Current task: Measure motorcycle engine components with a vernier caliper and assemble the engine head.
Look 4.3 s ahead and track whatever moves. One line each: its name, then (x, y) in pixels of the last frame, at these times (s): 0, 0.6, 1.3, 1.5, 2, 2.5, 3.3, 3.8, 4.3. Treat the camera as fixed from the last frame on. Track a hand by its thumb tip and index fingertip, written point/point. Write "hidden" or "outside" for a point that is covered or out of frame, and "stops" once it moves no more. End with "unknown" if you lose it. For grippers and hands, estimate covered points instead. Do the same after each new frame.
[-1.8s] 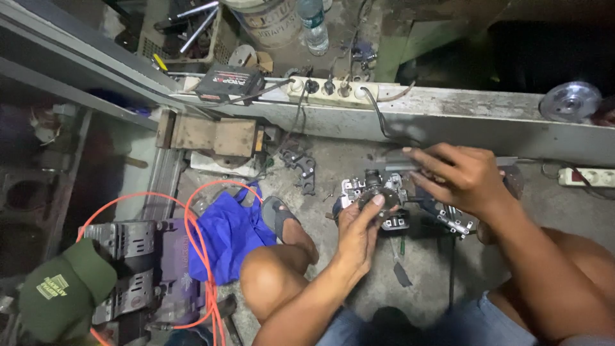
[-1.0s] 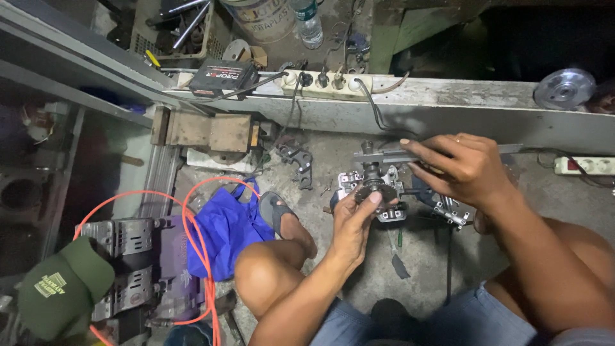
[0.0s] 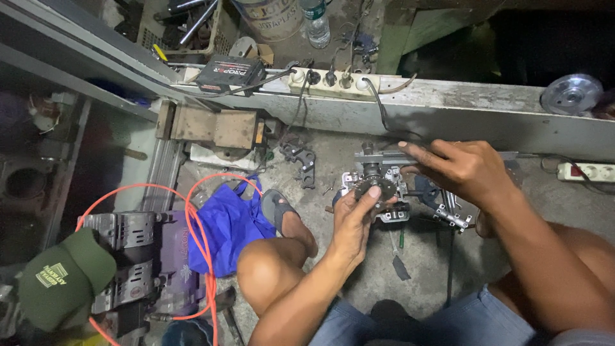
left hand: (378, 190)/(385, 184) (380, 191)/(386, 189) (386, 196)/(392, 194) (386, 196)/(393, 193) (382, 193)/(390, 190) stops
right hand: (413, 166)/(405, 146) (418, 159)/(411, 137) (422, 155)/(412, 137) (420, 158)/(412, 137) (419, 157)/(409, 138) (417, 161)/(406, 142) (418, 154)/(404, 141) (428, 142)/(404, 140) (419, 152)/(406, 139)

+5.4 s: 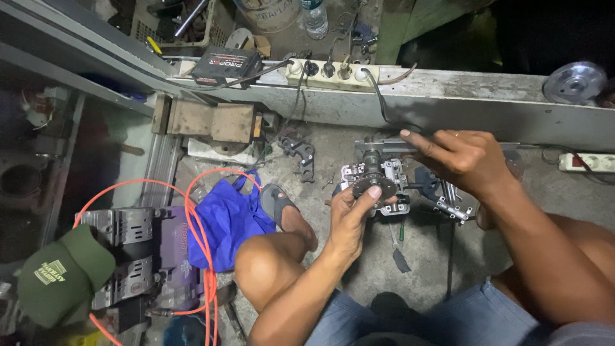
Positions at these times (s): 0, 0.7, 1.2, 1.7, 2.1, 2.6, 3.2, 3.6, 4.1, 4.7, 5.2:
steel camshaft with sprocket: (374, 178) (373, 177) (370, 178) (370, 178) (370, 179) (370, 177) (404, 184) (376, 186) (377, 201) (367, 210) (371, 206)
vernier caliper: (403, 146) (401, 145) (401, 146) (399, 147) (399, 147) (400, 146) (437, 98) (439, 107) (434, 139) (411, 174) (407, 180)
left hand: (379, 187)/(387, 186) (372, 182)/(385, 184) (365, 176)/(380, 179) (365, 174)/(382, 174) (365, 173)/(378, 173) (364, 176)/(378, 176) (400, 233)/(409, 176) (372, 196)/(386, 186) (394, 218)/(377, 189) (378, 224)/(359, 193) (374, 221)/(358, 190)
right hand: (416, 147)/(407, 133) (432, 133)/(404, 132) (416, 151)/(401, 135) (414, 152)/(400, 134) (413, 154)/(399, 135) (415, 155)/(401, 132) (446, 123)/(463, 93) (439, 136)/(458, 100) (444, 169)/(470, 126) (427, 210)/(432, 160) (424, 216)/(429, 168)

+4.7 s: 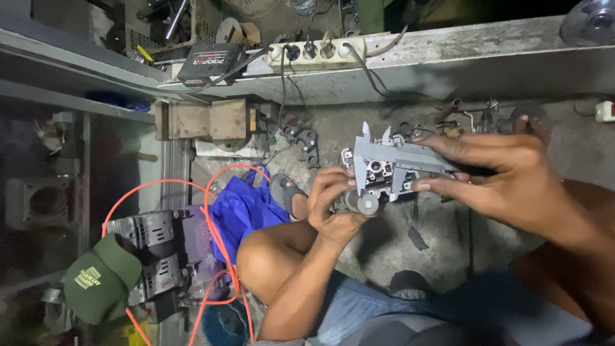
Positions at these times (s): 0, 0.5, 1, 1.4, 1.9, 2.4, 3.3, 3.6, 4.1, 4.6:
steel camshaft with sprocket: (359, 202) (365, 196) (360, 186) (359, 177) (360, 174) (357, 157) (342, 171) (319, 182) (329, 187) (317, 176)
vernier caliper: (404, 159) (400, 165) (391, 162) (397, 145) (399, 140) (404, 185) (409, 220) (408, 218) (404, 222) (396, 220)
left hand: (371, 216)/(351, 184) (368, 213)/(351, 179) (370, 196)/(348, 173) (374, 190)/(352, 167) (374, 185)/(353, 166) (370, 165)/(362, 161) (286, 169)/(359, 156) (267, 182)/(341, 167) (273, 176)/(354, 166) (266, 170)/(344, 161)
right hand: (425, 196)/(425, 140) (422, 202)/(423, 150) (417, 190)/(407, 144) (416, 176)/(419, 141) (415, 175)/(421, 133) (451, 97)/(444, 109) (419, 228)/(427, 228) (420, 226)/(427, 227) (409, 231)/(415, 221) (410, 225)/(407, 222)

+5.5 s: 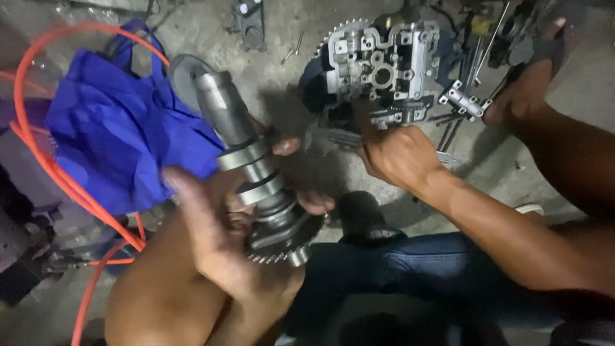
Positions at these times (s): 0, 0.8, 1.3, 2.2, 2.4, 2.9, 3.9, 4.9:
steel camshaft with sprocket: (258, 178) (301, 124) (313, 113) (313, 105) (322, 125) (317, 131) (323, 131) (326, 137)
vernier caliper: (348, 141) (356, 138) (365, 145) (396, 133) (423, 98) (444, 89) (440, 86) (447, 70)
left hand: (173, 179)/(297, 155) (304, 109)/(316, 122) (317, 105)/(326, 117) (315, 96)/(326, 114) (308, 110)/(333, 123) (302, 120)/(319, 117) (307, 118)/(333, 129) (309, 123)/(339, 124)
right hand: (361, 149)/(371, 135) (376, 139)/(368, 117) (371, 164)/(369, 110) (401, 170)/(395, 133) (422, 128)/(427, 112) (446, 115)/(450, 89) (442, 116)/(449, 86) (447, 98)/(461, 69)

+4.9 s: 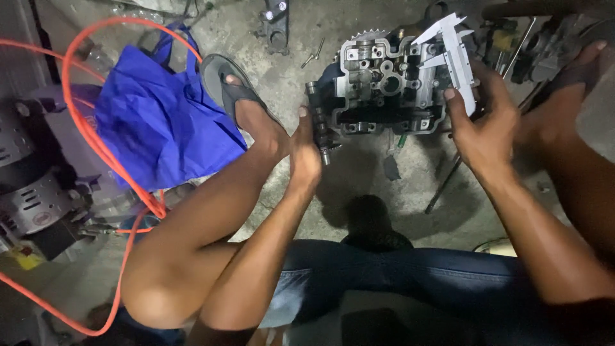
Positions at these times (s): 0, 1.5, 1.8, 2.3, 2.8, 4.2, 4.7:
steel camshaft with sprocket: (319, 123) (334, 115) (334, 115) (332, 120) (333, 119) (349, 103) (380, 136)
vernier caliper: (455, 60) (435, 71) (438, 71) (438, 75) (443, 75) (427, 74) (407, 121)
left hand: (301, 107)/(335, 110) (315, 115)/(324, 116) (317, 113)/(344, 127) (321, 113)/(338, 121) (320, 115)/(341, 124) (366, 133)/(354, 116) (369, 149)/(366, 145)
right hand: (452, 91)/(472, 60) (438, 98)/(453, 70) (442, 99)/(453, 69) (440, 102)/(452, 72) (442, 101)/(452, 72) (422, 91)/(435, 68) (406, 121)/(415, 94)

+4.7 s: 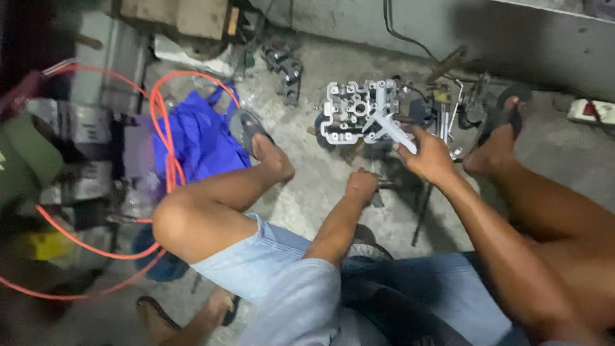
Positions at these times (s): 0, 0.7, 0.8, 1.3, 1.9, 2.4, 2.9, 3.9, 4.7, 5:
steel camshaft with sprocket: (381, 185) (358, 171) (357, 170) hidden hidden hidden hidden (387, 199) stops
vernier caliper: (394, 130) (384, 166) (382, 163) (436, 199) (436, 199) (436, 199) (436, 199) (436, 199) hidden hidden
red air blow gun: (24, 89) (24, 89) (24, 89) (24, 89) (24, 89) (239, 35) (231, 14) outside (455, 183) (449, 175)
orange air hose: (167, 144) (167, 144) (167, 144) (167, 144) (167, 144) (319, 165) (278, 158) (247, 258) (258, 215) (262, 207)
left hand: (372, 190)/(369, 186) (346, 166)/(349, 162) (345, 165)/(348, 157) (382, 141)/(373, 142) (309, 69)/(304, 69) (249, 43)/(242, 25) (234, 58)/outside (496, 119)/(521, 90) (403, 163)/(376, 132) (398, 163)/(379, 132)
right hand: (397, 146)/(404, 130) (385, 169)/(390, 162) (388, 166)/(391, 158) (373, 167)/(376, 165) (322, 106)/(327, 96) (299, 40)/(302, 37) outside outside (425, 180)/(429, 168) (423, 176)/(426, 164)

